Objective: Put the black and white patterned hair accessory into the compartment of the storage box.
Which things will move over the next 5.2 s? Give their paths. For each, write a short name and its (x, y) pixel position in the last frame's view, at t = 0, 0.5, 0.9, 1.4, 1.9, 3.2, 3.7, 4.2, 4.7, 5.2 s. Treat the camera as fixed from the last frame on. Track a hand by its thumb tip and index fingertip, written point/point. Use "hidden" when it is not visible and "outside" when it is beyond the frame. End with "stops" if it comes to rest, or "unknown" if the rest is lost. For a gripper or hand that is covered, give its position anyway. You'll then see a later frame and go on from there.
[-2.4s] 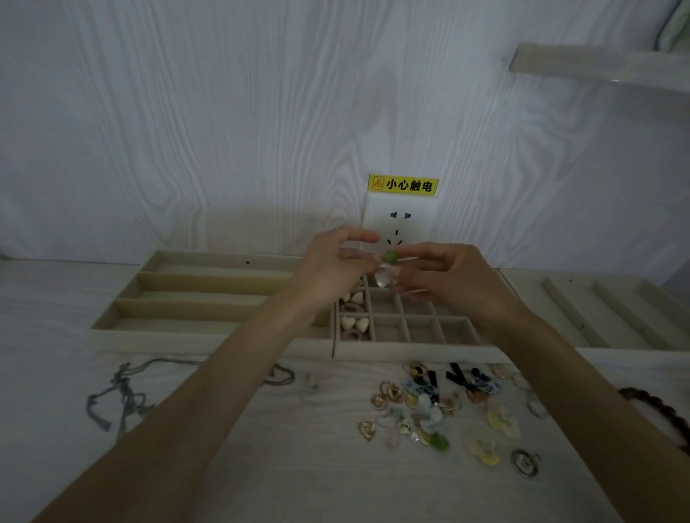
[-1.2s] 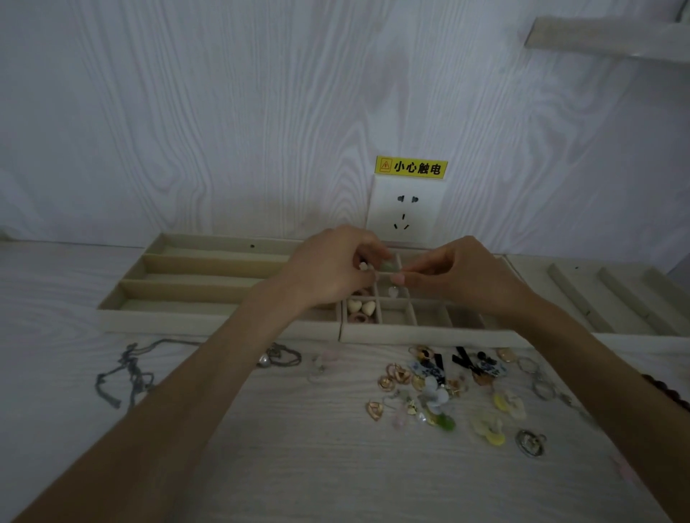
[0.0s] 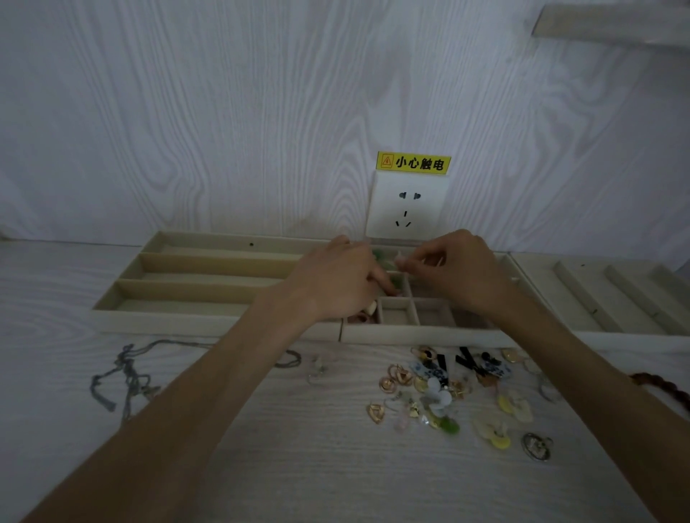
green and white flower accessory: (441, 409) (441, 409) (441, 409) (451, 406) (480, 286) (391, 269) (400, 279) (396, 279) (396, 281) (396, 285)
left hand: (374, 273)/(405, 285) (385, 252)/(408, 247) (416, 420)/(462, 400) (406, 415)/(445, 411) (488, 300)/(489, 261) (396, 266)/(399, 251) (408, 282)/(407, 262) (398, 284)/(397, 266) (393, 284)/(394, 268) (386, 265)/(390, 254)
right hand: (394, 258)/(398, 267) (456, 302)/(441, 301) (477, 444)/(465, 410) (470, 402)/(469, 392) (497, 268)/(483, 255) (387, 282)/(404, 266) (412, 274)/(408, 265) (414, 271)/(404, 269) (420, 268)/(391, 269) (428, 256)/(396, 247)

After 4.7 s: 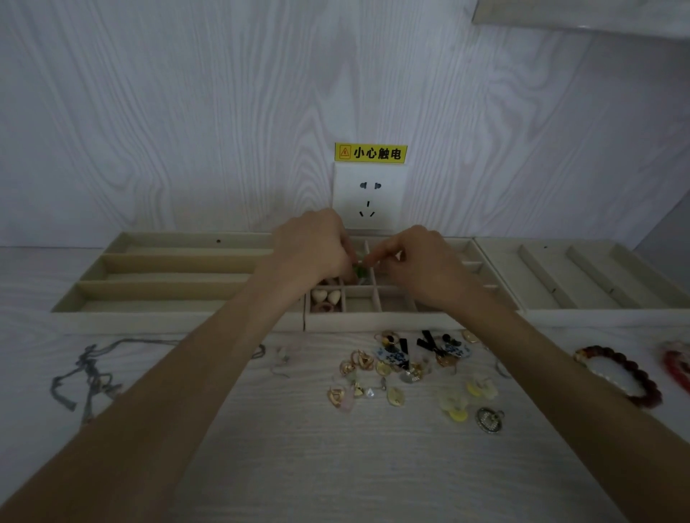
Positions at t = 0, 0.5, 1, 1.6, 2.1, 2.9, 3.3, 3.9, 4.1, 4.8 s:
left hand: (359, 274)/(359, 258) (349, 255)/(353, 245) (342, 260)/(363, 270) (355, 264)/(340, 284) (332, 246)/(340, 254) (332, 249)/(342, 257) (346, 258)/(376, 261) (342, 257)/(362, 266) (349, 256)/(361, 265) (344, 254)/(358, 259)
right hand: (383, 257)/(356, 259) (390, 244)/(359, 237) (388, 262)/(355, 266) (375, 252)/(355, 259) (350, 267)/(346, 261) (340, 272)/(342, 263) (381, 246)/(354, 258) (374, 255)/(355, 265) (371, 254)/(360, 266) (379, 255)/(356, 265)

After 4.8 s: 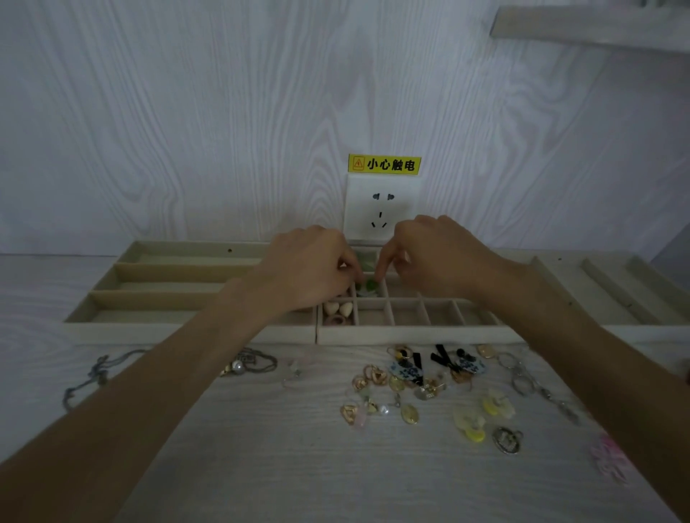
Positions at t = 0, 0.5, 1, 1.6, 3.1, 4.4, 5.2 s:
black and white patterned accessory with ribbon: (458, 359) (458, 359) (458, 359) (458, 359) (459, 258) (397, 262) (380, 303)
left hand: (356, 266)/(370, 271) (337, 280)/(349, 286) (379, 435)/(401, 409) (403, 387)/(437, 375) (394, 212)/(421, 198) (385, 245)/(396, 236) (379, 292)/(375, 300)
right hand: (391, 266)/(368, 277) (434, 300)/(420, 283) (493, 420)/(462, 389) (516, 370)/(478, 344) (476, 248)/(465, 218) (409, 282)/(384, 277) (379, 287)/(396, 302)

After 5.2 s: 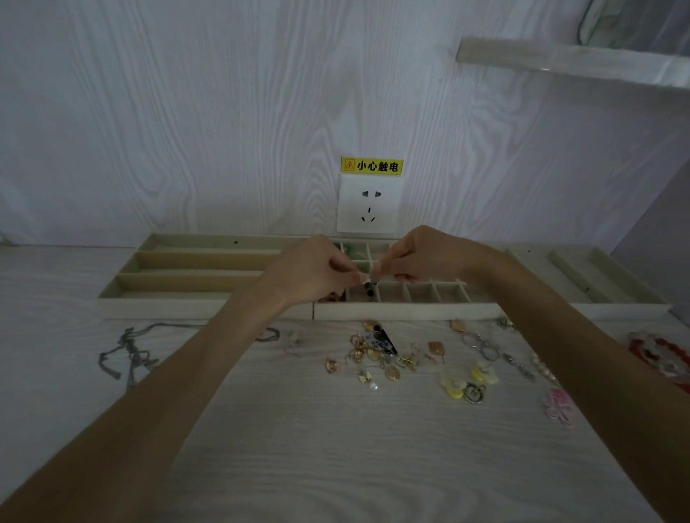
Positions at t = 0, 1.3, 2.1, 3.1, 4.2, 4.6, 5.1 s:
black and white patterned accessory with ribbon: (383, 341) (383, 341) (383, 341) (383, 341) (383, 306) (369, 246) (366, 258)
left hand: (367, 274)/(365, 282) (363, 290)/(355, 277) (360, 285)/(347, 278) (356, 288)/(353, 275) (372, 304)/(387, 285) (375, 242)/(383, 235) (371, 257)/(372, 242)
right hand: (367, 269)/(381, 281) (375, 275)/(373, 276) (369, 293)/(361, 279) (366, 277)/(365, 276) (391, 308)/(394, 307) (377, 255)/(373, 243) (366, 279)/(361, 271)

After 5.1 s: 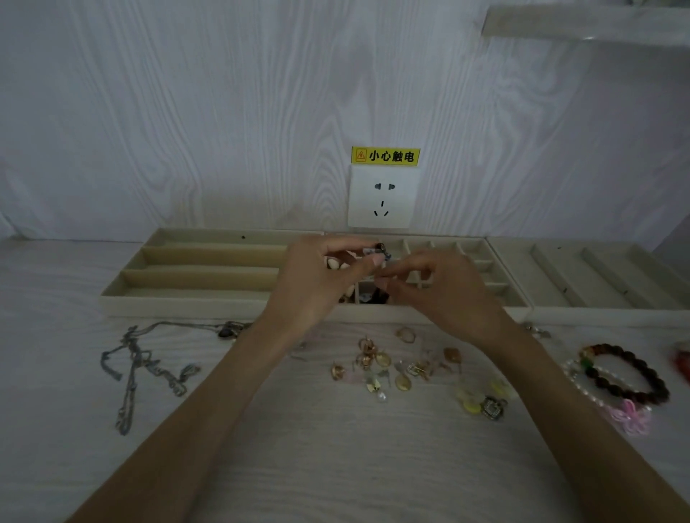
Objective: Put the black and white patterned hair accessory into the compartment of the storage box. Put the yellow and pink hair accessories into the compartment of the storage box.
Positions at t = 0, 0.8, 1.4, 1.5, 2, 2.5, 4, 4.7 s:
black and white patterned accessory with ribbon: (376, 257) (374, 287) stops
pale translucent bow accessory: hidden hidden hidden hidden hidden hidden (533, 330) (405, 316)
left hand: (382, 256)/(382, 240) (371, 279)/(376, 275) (358, 256)/(368, 249) (356, 248)/(368, 252) (356, 288)/(366, 292) (357, 287)/(370, 292) (425, 369)/(436, 357) (382, 310)/(397, 307)
right hand: (376, 279)/(370, 270) (408, 276)/(393, 272) (408, 267)/(387, 257) (416, 262)/(392, 256) (409, 278)/(377, 280) (409, 286)/(381, 287) (534, 341)/(521, 322) (408, 316)/(425, 317)

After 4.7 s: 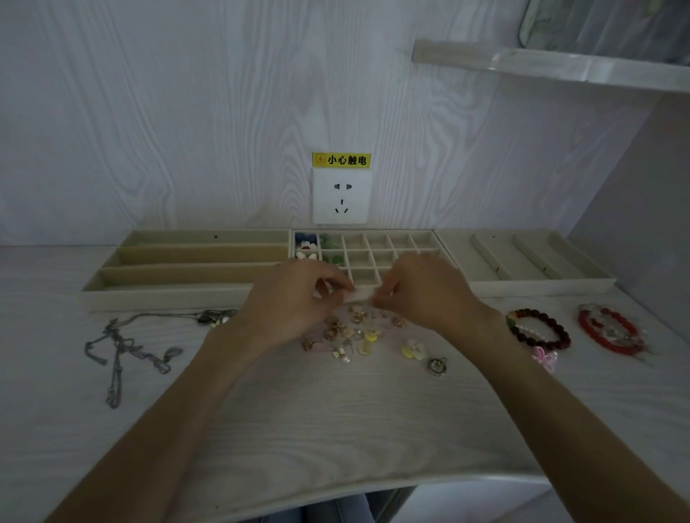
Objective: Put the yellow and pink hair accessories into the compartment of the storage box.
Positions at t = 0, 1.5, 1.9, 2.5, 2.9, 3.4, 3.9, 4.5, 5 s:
pale translucent bow accessory: (364, 294) (366, 269) (357, 255) (359, 221) (359, 236) (354, 239) stops
left hand: (344, 289)/(357, 287) (347, 269)/(371, 268) (344, 233)/(366, 254) (355, 219)/(356, 214) (353, 237)/(358, 234) (336, 228)/(347, 227) (356, 230)/(332, 245) (349, 215)/(343, 237) (350, 215)/(344, 241)
right hand: (367, 295)/(382, 295) (371, 275)/(375, 273) (369, 251)/(368, 259) (369, 221)/(373, 226) (359, 238)/(363, 239) (359, 237)/(366, 237) (355, 238)/(363, 232) (385, 229)/(352, 244) (379, 232)/(352, 246)

